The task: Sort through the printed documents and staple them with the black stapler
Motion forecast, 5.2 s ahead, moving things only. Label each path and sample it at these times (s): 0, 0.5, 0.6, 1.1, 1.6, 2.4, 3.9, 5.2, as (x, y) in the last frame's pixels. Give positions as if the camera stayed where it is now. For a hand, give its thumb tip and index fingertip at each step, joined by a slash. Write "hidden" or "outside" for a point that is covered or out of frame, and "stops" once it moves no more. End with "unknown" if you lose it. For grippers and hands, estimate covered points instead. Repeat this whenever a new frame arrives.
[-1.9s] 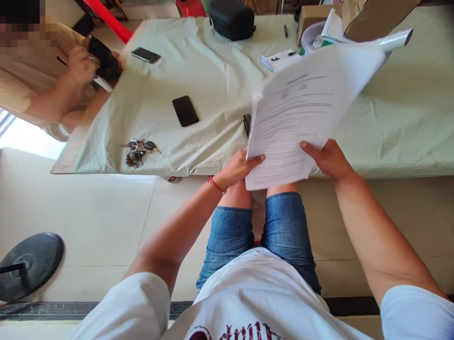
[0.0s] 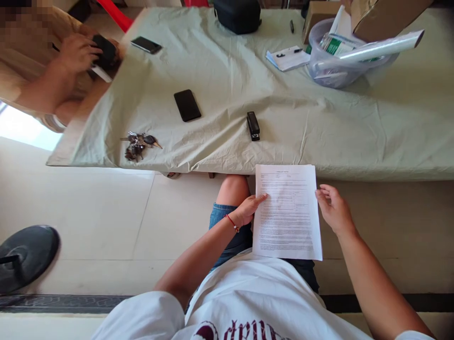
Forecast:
stack of printed documents: (287, 211) (286, 209) (287, 209) (286, 211) (290, 214) (293, 216) stops
left hand: (269, 194)/(270, 200) (261, 176)/(266, 184) (262, 175)/(268, 182) (263, 180)/(265, 184) (267, 183)/(271, 186) (270, 184)/(274, 190) (271, 179)/(273, 185) (264, 179)/(267, 184)
right hand: (315, 191)/(317, 187) (304, 191)/(298, 193) (305, 192)/(299, 193) (300, 193)/(296, 193) (278, 170)/(273, 161) (276, 172)/(268, 167) (273, 172)/(268, 173) (271, 168)/(268, 172)

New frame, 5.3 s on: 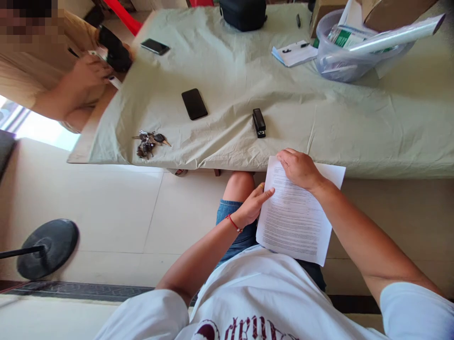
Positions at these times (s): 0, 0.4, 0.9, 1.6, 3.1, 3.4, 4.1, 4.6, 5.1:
stack of printed documents: (298, 210) (286, 198) (286, 198) (284, 201) (301, 211) (299, 210) stops
left hand: (275, 188)/(278, 189) (270, 200)/(272, 205) (266, 200)/(269, 203) (268, 202)/(269, 199) (282, 206)/(283, 210) (279, 203)/(280, 214) (277, 201)/(280, 211) (277, 184)/(273, 195) (278, 185)/(276, 195)
right hand: (280, 158)/(275, 163) (282, 160)/(273, 153) (309, 199)/(308, 201) (308, 210)/(298, 207) (310, 170)/(302, 159) (306, 171)/(296, 167) (299, 165)/(294, 170) stops

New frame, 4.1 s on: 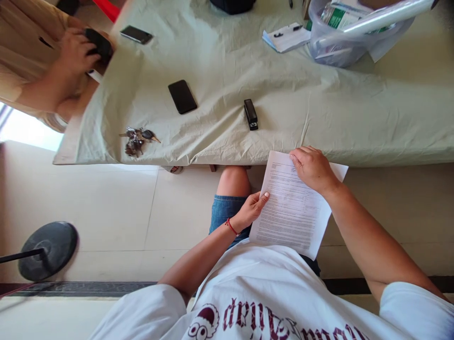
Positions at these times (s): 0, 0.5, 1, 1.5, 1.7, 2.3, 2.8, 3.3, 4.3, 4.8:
stack of printed documents: (294, 203) (292, 205) (292, 205) (292, 204) (292, 203) (280, 197) (286, 198) (290, 191) stops
left hand: (271, 193)/(274, 203) (270, 177)/(267, 187) (271, 177)/(270, 187) (271, 178)/(270, 187) (270, 178)/(270, 187) (255, 172)/(256, 181) (261, 174)/(259, 181) (269, 200)/(270, 210) (258, 193)/(255, 200) (258, 196)/(258, 205)
right hand: (292, 156)/(288, 162) (288, 156)/(283, 161) (289, 156)/(287, 160) (289, 156)/(287, 160) (290, 156)/(286, 159) (302, 172)/(307, 157) (310, 194)/(306, 198) (313, 189)/(309, 193) (311, 189)/(306, 192) (310, 190)/(308, 190)

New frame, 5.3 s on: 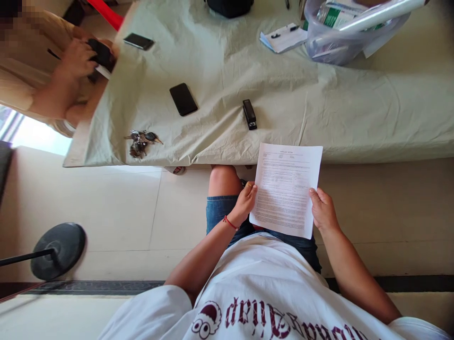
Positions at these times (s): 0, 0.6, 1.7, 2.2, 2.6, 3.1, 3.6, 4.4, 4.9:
stack of printed documents: (286, 190) (283, 193) (267, 185) (275, 195) (273, 197) (275, 198) (276, 199) stops
left hand: (260, 183)/(258, 190) (257, 183)/(256, 188) (244, 181)/(252, 189) (250, 182)/(252, 191) unknown
right hand: (308, 189)/(303, 189) (307, 190)/(301, 190) (296, 179)/(293, 180) (302, 179)/(300, 184) (301, 180)/(298, 185) (305, 182)/(300, 188) (305, 180)/(301, 186) (300, 189)/(292, 183) (299, 190)/(292, 185)

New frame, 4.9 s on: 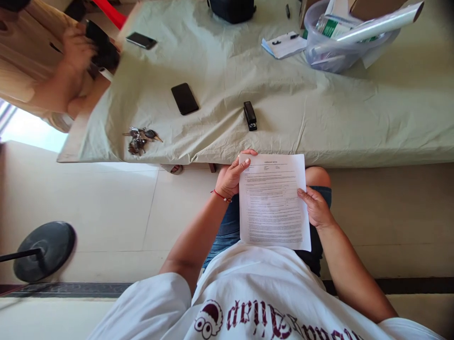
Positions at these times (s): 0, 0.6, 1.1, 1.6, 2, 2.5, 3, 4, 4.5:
stack of printed documents: (274, 201) (276, 196) (280, 192) (279, 192) (277, 187) (277, 186) (277, 187) (274, 184) (269, 181)
left hand: (249, 159)/(254, 154) (249, 161)/(253, 158) (256, 185)/(254, 189) (257, 187)/(248, 196) (253, 184)/(250, 191) (252, 183)/(250, 191) (252, 187)/(252, 194) (244, 192)/(244, 203) (242, 191)/(244, 196)
right hand: (297, 190)/(291, 186) (301, 184)/(296, 183) (303, 180)/(299, 181) (304, 180)/(298, 180) (301, 183)/(296, 185) (299, 183)/(295, 185) (296, 189)/(293, 185) (293, 190)/(290, 190) (291, 193)/(287, 194)

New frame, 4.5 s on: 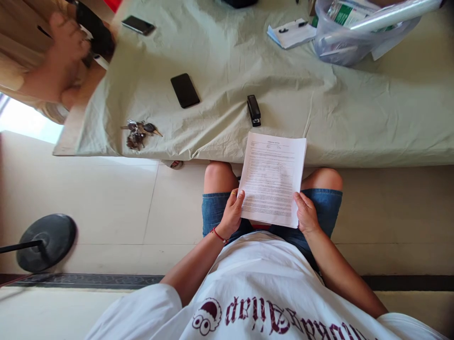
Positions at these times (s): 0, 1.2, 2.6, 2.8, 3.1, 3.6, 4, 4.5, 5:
stack of printed documents: (272, 179) (276, 192) (285, 179) (286, 181) (292, 174) (287, 164) (285, 157) (288, 159) (288, 160)
left hand: (245, 190)/(246, 194) (257, 207)/(259, 203) unknown
right hand: (294, 193)/(289, 193) (299, 192)/(296, 187) (308, 170)/(302, 170) (308, 171)/(303, 171) (311, 163)/(309, 164) (302, 152)/(302, 152) (302, 147)/(302, 149) stops

